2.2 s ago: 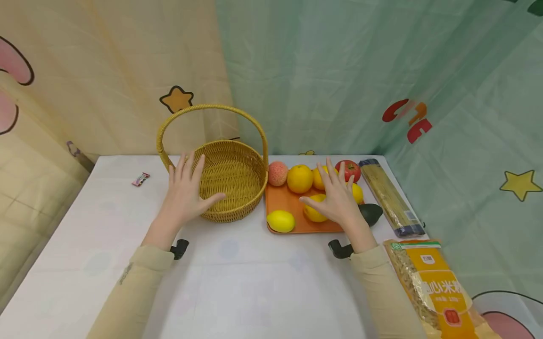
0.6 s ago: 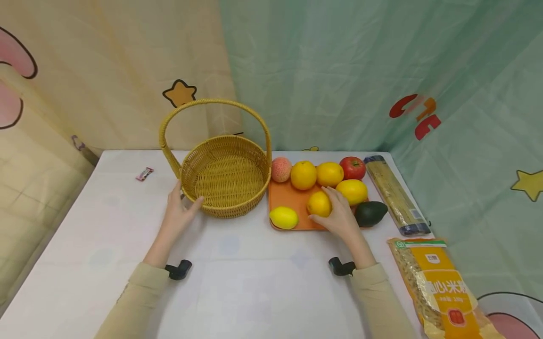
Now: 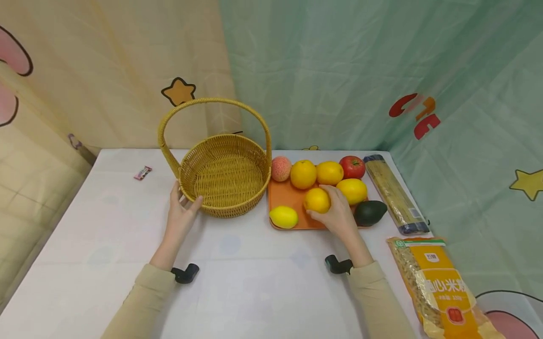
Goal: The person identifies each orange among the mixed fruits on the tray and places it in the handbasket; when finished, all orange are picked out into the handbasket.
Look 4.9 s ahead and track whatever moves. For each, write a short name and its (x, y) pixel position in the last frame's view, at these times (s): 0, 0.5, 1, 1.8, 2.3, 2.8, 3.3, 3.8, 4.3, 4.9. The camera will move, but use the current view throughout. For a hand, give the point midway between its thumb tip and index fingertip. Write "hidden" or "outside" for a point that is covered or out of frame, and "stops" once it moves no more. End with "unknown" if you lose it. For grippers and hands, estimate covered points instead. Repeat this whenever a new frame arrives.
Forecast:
yellow orange: (318, 201) (289, 177) (238, 170) (208, 180) (208, 182) (210, 173) stops
right hand: (313, 198) (285, 174) (233, 167) (202, 179) (204, 181) (230, 169) (285, 166) (306, 165) (305, 165) (302, 167)

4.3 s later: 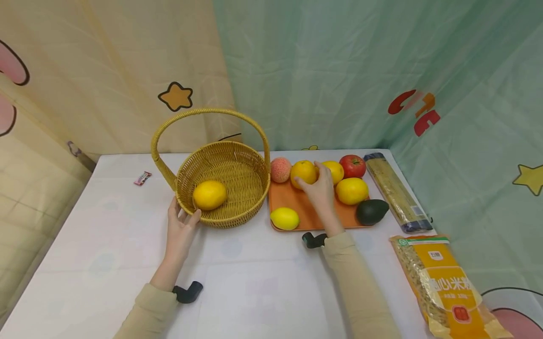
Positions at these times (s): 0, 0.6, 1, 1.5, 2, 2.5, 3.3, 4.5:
yellow orange: (304, 174) (302, 173) (301, 175) (292, 169) (244, 184) (226, 200) (216, 200) (218, 202)
right hand: (304, 169) (301, 171) (300, 173) (292, 167) (243, 182) (222, 199) (210, 200) (303, 177)

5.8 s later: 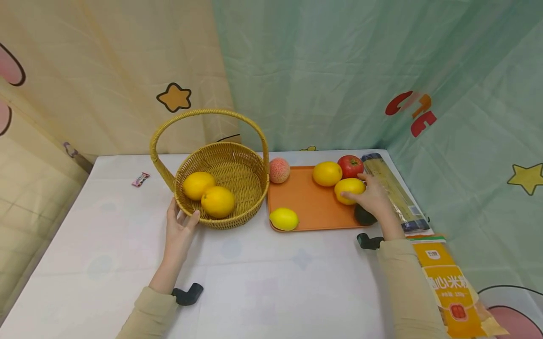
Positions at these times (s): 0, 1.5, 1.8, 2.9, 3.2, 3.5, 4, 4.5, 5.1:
yellow orange: (350, 191) (289, 182) (254, 181) (234, 172) (233, 172) (234, 176) stops
right hand: (350, 183) (291, 177) (255, 175) (229, 168) (229, 168) (229, 166) (234, 163) (274, 161) (317, 160)

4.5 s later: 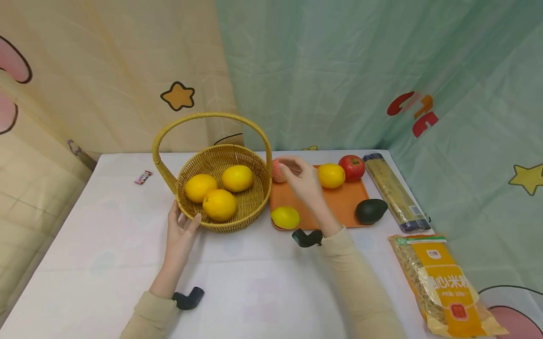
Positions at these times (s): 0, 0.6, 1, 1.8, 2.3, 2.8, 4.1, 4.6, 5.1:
yellow orange: (331, 176) (331, 176) (329, 175) (328, 176) (324, 178) (299, 178) (248, 187) (247, 192) (247, 194)
right hand: (277, 162) (320, 162) (331, 165) (329, 175) (324, 176) (299, 175) (246, 186) (245, 192) (244, 191)

